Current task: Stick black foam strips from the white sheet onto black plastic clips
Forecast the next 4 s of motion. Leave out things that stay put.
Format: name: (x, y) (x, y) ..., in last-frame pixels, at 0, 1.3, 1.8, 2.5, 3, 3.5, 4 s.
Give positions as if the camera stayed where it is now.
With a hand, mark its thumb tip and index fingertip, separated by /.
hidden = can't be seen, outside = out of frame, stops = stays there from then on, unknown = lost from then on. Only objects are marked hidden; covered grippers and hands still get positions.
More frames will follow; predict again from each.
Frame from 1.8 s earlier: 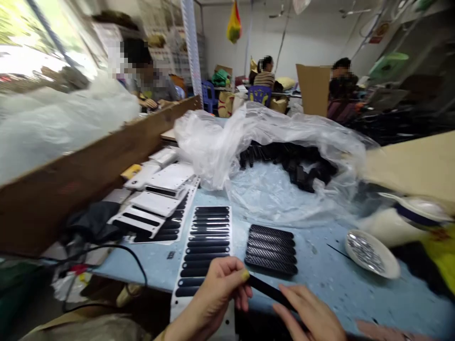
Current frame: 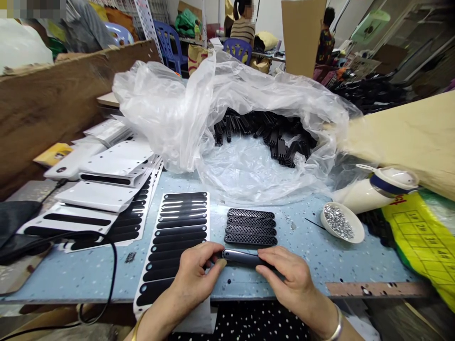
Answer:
white sheet of foam strips: (178, 249) (178, 249) (178, 249) (178, 249) (178, 249) (178, 249) (179, 259)
left hand: (221, 258)/(227, 254) (221, 256)/(229, 251) (223, 258)/(231, 255) (225, 258)/(231, 255) (225, 257)/(232, 255) (224, 259)/(228, 241) (145, 322)/(140, 320)
right hand: (262, 264)/(255, 257) (262, 263)/(253, 256) (262, 263)/(254, 256) (261, 263)/(256, 254) (264, 265)/(256, 250) (290, 275)/(289, 265) (177, 304)/(169, 290)

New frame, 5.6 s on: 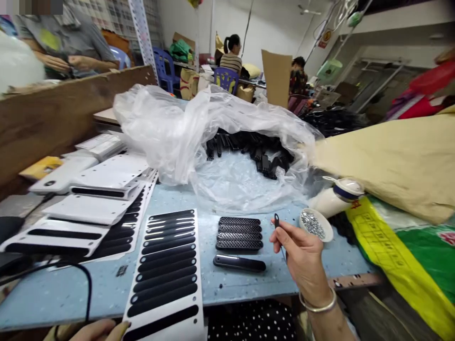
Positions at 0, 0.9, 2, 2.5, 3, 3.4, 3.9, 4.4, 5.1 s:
black foam strip: (280, 237) (257, 277) (251, 248) (240, 247) stops
right hand: (274, 231)/(272, 222) (281, 290)/(273, 284) (264, 251)/(258, 249) (258, 251)/(251, 247) (256, 251)/(249, 250) (256, 248)/(248, 252) (256, 250)/(249, 250) (257, 249)/(249, 250) (257, 250)/(251, 246)

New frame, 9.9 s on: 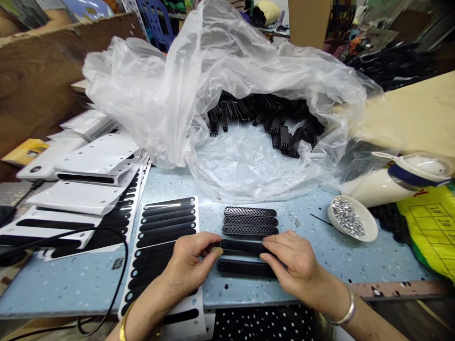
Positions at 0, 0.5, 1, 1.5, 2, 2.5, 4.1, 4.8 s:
right hand: (267, 249)/(260, 251) (268, 250)/(259, 251) (268, 250)/(258, 251) (268, 250)/(258, 252) (267, 250)/(259, 251) (265, 251)/(259, 247) (267, 273)/(262, 272) (254, 243)/(255, 247)

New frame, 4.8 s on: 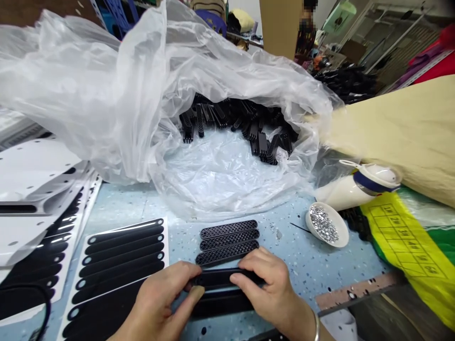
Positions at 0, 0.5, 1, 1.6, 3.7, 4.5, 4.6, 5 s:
black foam strip: outside outside outside outside outside (246, 253) (242, 270) (247, 254)
black plastic clip: (227, 254) (227, 254) (227, 254) (227, 254) (227, 254) (225, 242) (226, 242) (227, 249)
white sheet of foam strips: (117, 289) (117, 289) (127, 316) outside (131, 311) stops
left hand: (201, 286)/(206, 280) (183, 294)/(189, 270) outside outside unknown
right hand: (236, 273)/(237, 278) (253, 299)/(241, 293) outside outside outside (254, 259)/(249, 259) (253, 270)/(249, 272) (264, 260)/(255, 257)

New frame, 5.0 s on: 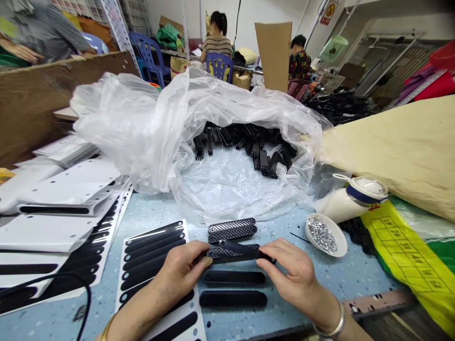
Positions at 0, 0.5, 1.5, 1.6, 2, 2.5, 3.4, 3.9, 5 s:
black foam strip: (246, 250) (234, 253) stops
right hand: (262, 258)/(254, 255) (252, 255)/(244, 252) (250, 252)/(244, 253) stops

